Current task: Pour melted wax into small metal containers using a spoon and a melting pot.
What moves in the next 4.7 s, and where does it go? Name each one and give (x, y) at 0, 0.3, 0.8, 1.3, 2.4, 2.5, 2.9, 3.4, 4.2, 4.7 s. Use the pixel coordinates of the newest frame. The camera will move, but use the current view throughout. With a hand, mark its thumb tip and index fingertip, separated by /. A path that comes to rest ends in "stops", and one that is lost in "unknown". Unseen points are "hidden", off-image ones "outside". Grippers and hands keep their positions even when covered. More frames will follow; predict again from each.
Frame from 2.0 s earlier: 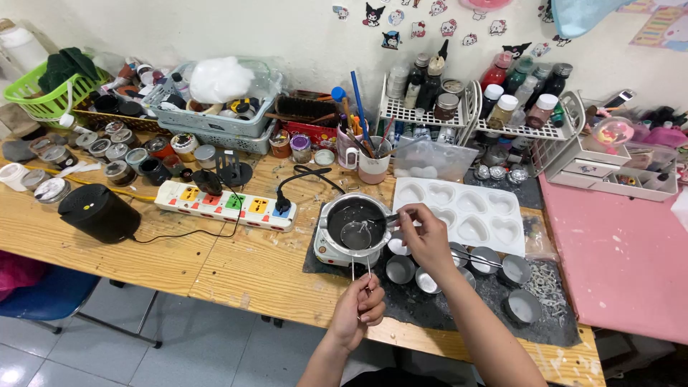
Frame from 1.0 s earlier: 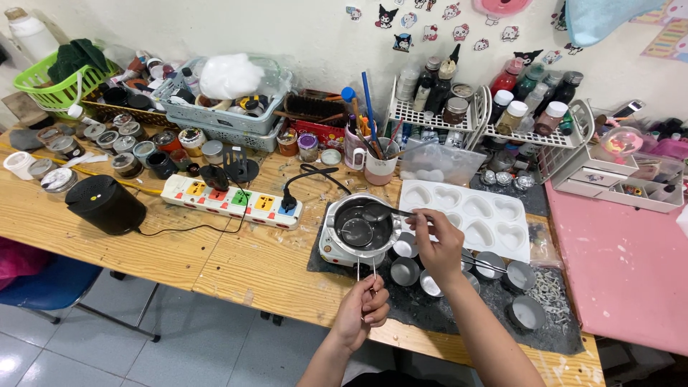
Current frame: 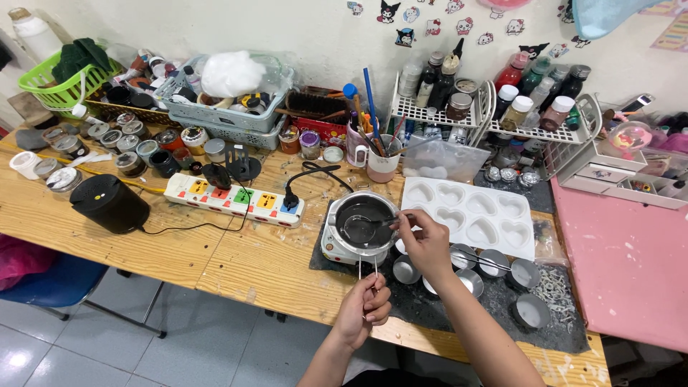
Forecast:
metal spoon: (385, 223) (409, 216) stops
metal tweezers: (485, 261) (485, 261) (476, 256) (462, 237) (378, 230) (378, 230) (380, 230) (384, 227) (517, 278) (586, 309)
right hand: (401, 218)/(397, 214) (442, 217)/(442, 205) (475, 268)/(477, 256) (457, 245)/(456, 232) (370, 233)/(378, 233) (370, 233)/(378, 232) (373, 232)/(378, 231) (381, 230)/(385, 228) (494, 274)/(495, 271) (572, 304)/(583, 306)

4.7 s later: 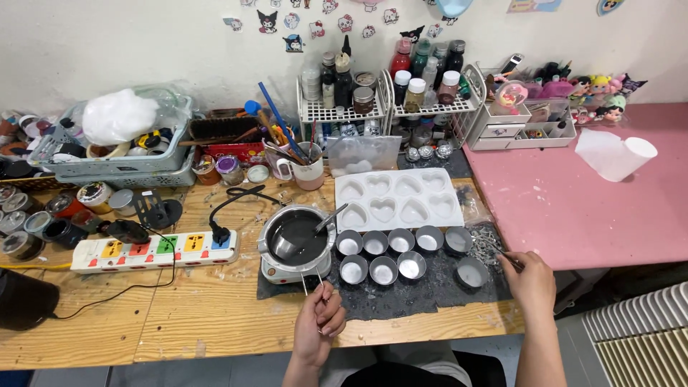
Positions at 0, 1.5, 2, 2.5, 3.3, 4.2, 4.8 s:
metal spoon: (330, 217) (320, 229) (303, 239) (313, 238) (316, 236) (316, 220) (329, 228)
metal tweezers: (510, 258) (405, 243) stops
right hand: (500, 256)/(509, 254) (339, 220)/(331, 219) (337, 239)/(330, 236) (338, 232)/(332, 231) (346, 231)/(338, 229) (340, 205)/(331, 209) (358, 216)/(353, 206)

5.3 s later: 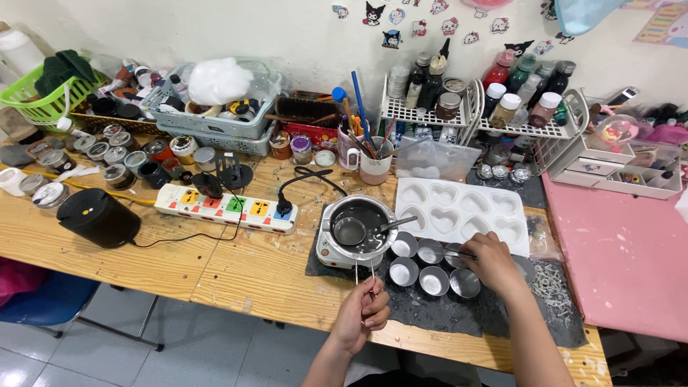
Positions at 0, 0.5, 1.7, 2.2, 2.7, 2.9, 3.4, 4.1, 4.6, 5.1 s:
metal tweezers: (456, 253) (437, 219) (383, 233) (393, 234) (398, 239) (398, 241) (399, 242) (398, 242) (409, 230) (407, 198)
small round metal cup: (348, 230) (348, 230) (361, 236) (371, 234) (374, 237) (375, 237) (375, 238) (375, 238) (379, 227) (388, 206)
right hand: (463, 260)/(465, 251) (437, 225)/(438, 217) (387, 240)/(400, 241) (398, 244)/(412, 248) (405, 248)/(410, 243) (407, 249)/(412, 244) (405, 250)/(412, 247) (406, 251)/(413, 248) (408, 234)/(419, 236) (410, 200)/(422, 196)

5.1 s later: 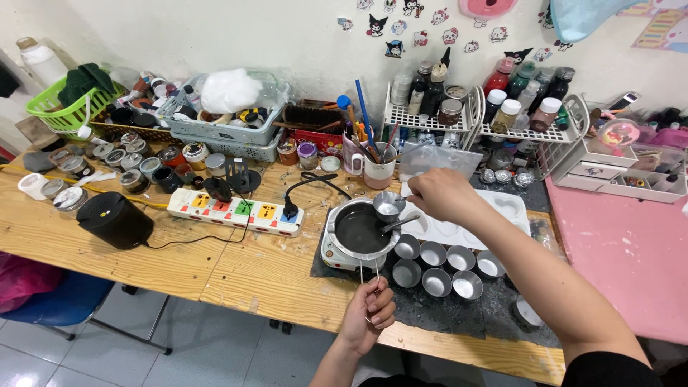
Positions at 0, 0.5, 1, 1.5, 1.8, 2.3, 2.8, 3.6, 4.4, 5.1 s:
metal tweezers: (406, 197) (441, 200) (538, 252) (519, 290) (540, 282) (541, 291) (538, 277) (374, 239) (484, 242) (453, 270)
small round metal cup: (388, 205) (423, 207) (512, 247) (498, 294) stops
small round metal cup: (522, 272) (522, 272) (522, 272) (522, 272) (522, 272) (524, 274) (518, 257) (362, 230) (364, 236) (364, 236)
right hand: (410, 200)/(421, 196) (448, 203)/(461, 202) (540, 255)/(555, 261) (523, 293)/(533, 292) (535, 288)/(545, 288) (538, 293)/(546, 293) (542, 283)/(544, 278) (380, 245)/(389, 241) (488, 252)/(486, 240) (456, 275)/(457, 260)

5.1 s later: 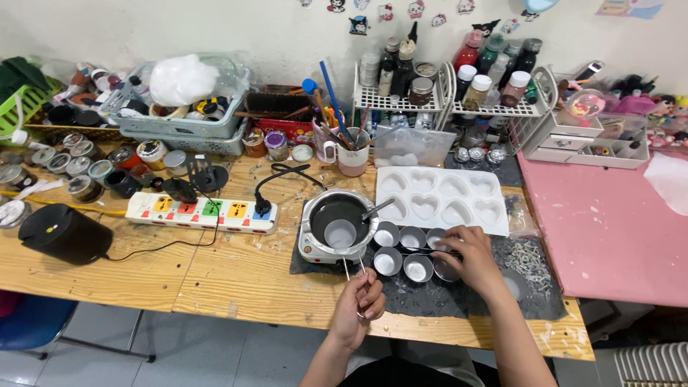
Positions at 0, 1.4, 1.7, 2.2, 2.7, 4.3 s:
metal spoon: (377, 209) (376, 196) (363, 200) (356, 201) (372, 201) (370, 225)
right hand: (436, 256)/(436, 241) (416, 186)/(405, 190) (384, 194)/(378, 194) (394, 179)/(383, 185) (412, 189)/(403, 195) (395, 202)/(386, 213)

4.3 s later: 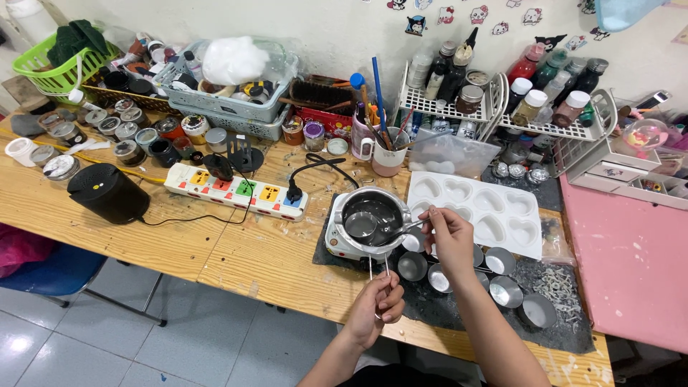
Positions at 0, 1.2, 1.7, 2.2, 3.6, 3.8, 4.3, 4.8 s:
metal spoon: (404, 228) (399, 228) (398, 235) (402, 239) (401, 234) (396, 232) (412, 231) (522, 249)
right hand: (433, 209)/(421, 218) (428, 212)/(415, 220) (440, 221)/(425, 227) (445, 242)/(430, 245) (446, 217)/(429, 226) (442, 214)/(426, 222) (463, 218)/(446, 225) (593, 260)/(571, 259)

